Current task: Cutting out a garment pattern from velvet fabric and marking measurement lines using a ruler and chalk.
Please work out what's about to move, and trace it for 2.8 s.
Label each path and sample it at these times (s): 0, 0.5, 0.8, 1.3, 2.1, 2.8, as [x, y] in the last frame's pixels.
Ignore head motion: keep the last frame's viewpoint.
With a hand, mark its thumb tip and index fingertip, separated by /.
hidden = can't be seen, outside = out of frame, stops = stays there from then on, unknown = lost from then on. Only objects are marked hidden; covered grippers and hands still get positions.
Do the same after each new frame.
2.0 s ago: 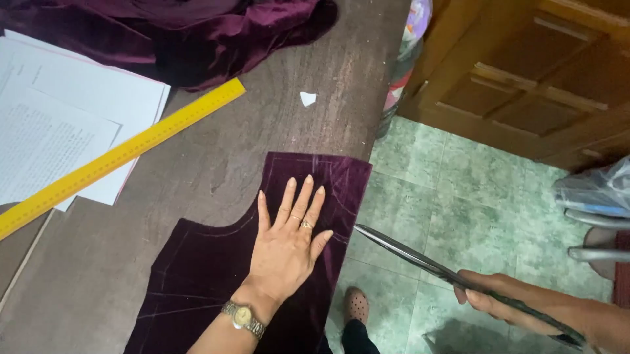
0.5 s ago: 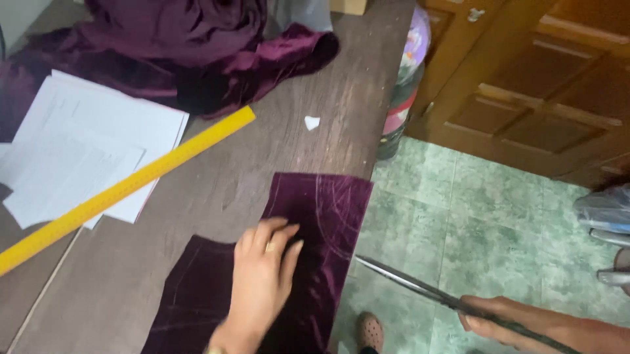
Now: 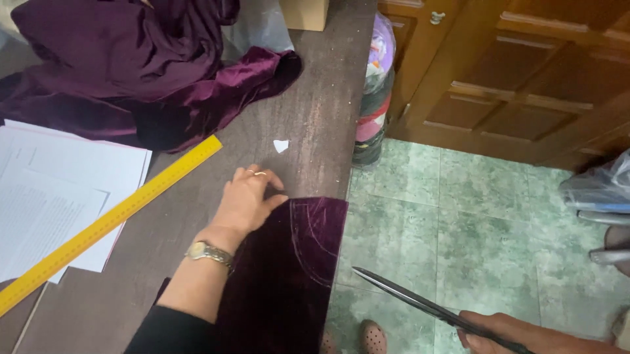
large green-handled tailor's scissors: [447, 317] [448, 318] [449, 317] [449, 306] [429, 268] [429, 282]
left hand: [283, 201]/[280, 191] [282, 209]/[279, 202] [282, 206]/[278, 204] [285, 197]/[278, 198] [335, 279]/[306, 232] [218, 301]/[192, 264]

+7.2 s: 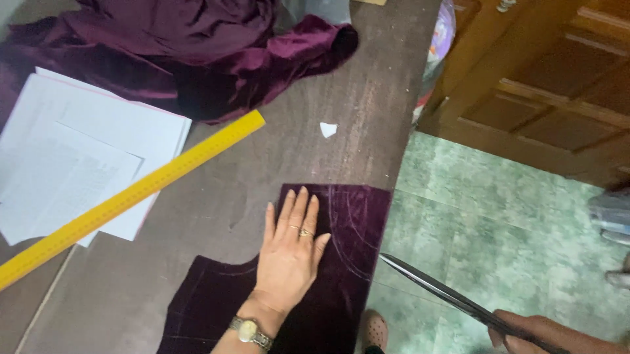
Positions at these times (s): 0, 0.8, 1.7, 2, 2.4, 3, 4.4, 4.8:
large green-handled tailor's scissors: hidden [485, 315] [486, 319] [487, 320] [488, 320] [490, 321] [483, 329] [482, 324]
left hand: [331, 236]/[318, 199] [339, 250]/[328, 208] [338, 249]/[328, 209] [338, 250]/[328, 209] [338, 249]/[328, 209] stops

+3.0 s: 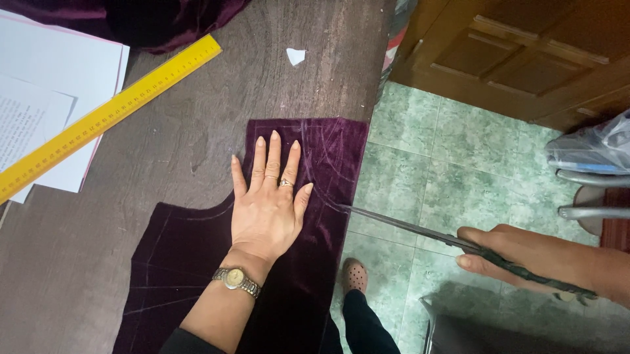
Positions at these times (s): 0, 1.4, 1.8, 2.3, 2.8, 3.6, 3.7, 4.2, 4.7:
large green-handled tailor's scissors: [461, 244] [455, 248] [454, 245] [451, 247] [451, 253] [441, 270] [434, 267] [424, 276] [421, 280]
right hand: [462, 262]/[449, 236] [457, 263]/[449, 241] [455, 261]/[442, 248] [447, 263]/[445, 256] [447, 267]/[433, 260] [438, 286]/[432, 268] [429, 282]/[425, 265] [417, 288]/[423, 291] [415, 297]/[404, 302]

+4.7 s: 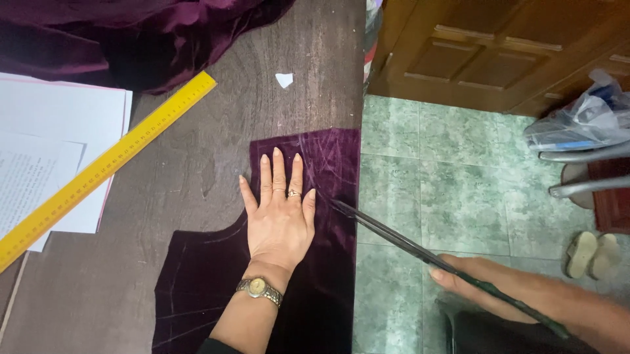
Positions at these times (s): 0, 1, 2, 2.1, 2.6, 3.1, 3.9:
large green-handled tailor's scissors: [433, 261] [419, 271] [393, 272] [395, 273] [393, 274] [385, 273] [382, 271]
right hand: [431, 276]/[422, 286] [404, 275]/[418, 296] [377, 278]/[396, 301] [378, 278]/[401, 302] [381, 273]/[381, 279] [367, 270]/[375, 287] [367, 266]/[372, 277]

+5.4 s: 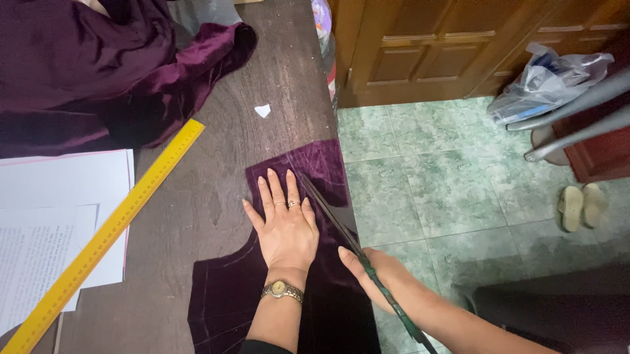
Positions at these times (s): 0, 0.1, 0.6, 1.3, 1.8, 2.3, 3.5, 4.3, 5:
large green-handled tailor's scissors: [360, 255] [360, 254] [349, 250] [340, 246] [336, 244] [329, 237] [387, 125] [230, 117] [166, 172]
small purple velvet scrap: hidden hidden hidden [323, 171] [323, 171] [323, 171] [323, 171] [102, 244] [17, 321]
left hand: [306, 201]/[289, 172] [305, 201]/[288, 172] [304, 204]/[287, 173] [303, 205]/[285, 174] [302, 205]/[284, 174] [302, 206]/[284, 174] [322, 192]/[288, 162] [94, 240]/[94, 247] [319, 319]/[286, 345]
right hand: [340, 248]/[352, 271] [341, 247]/[357, 273] [328, 239]/[335, 262] [321, 230]/[334, 268] [317, 229]/[325, 263] [303, 212]/[310, 241] [369, 138]/[392, 139] [254, 131]/[235, 116] [202, 166]/[166, 165]

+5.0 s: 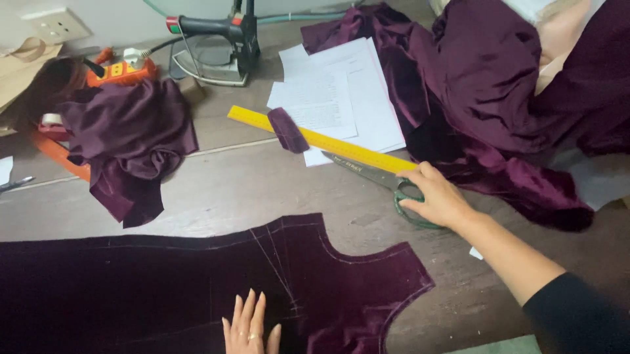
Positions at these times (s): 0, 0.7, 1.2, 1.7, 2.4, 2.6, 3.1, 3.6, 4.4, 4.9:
large green-handled tailor's scissors: [389, 181] [375, 181] stops
yellow ruler: [323, 143] [315, 141] [313, 140] [307, 131] [317, 169] [324, 201] [318, 230] [374, 248] [473, 319] outside
white tailor's chalk: [475, 253] hidden hidden hidden [478, 249] [471, 239] [382, 187] [402, 246] [505, 353] outside
right hand: [401, 204]/[397, 176] [358, 161]/[360, 145] [351, 167]/[360, 153] [359, 141]/[362, 140] [470, 254]/[482, 250] [459, 244]/[467, 241] [377, 183]/[378, 186] [399, 240]/[397, 246] outside outside

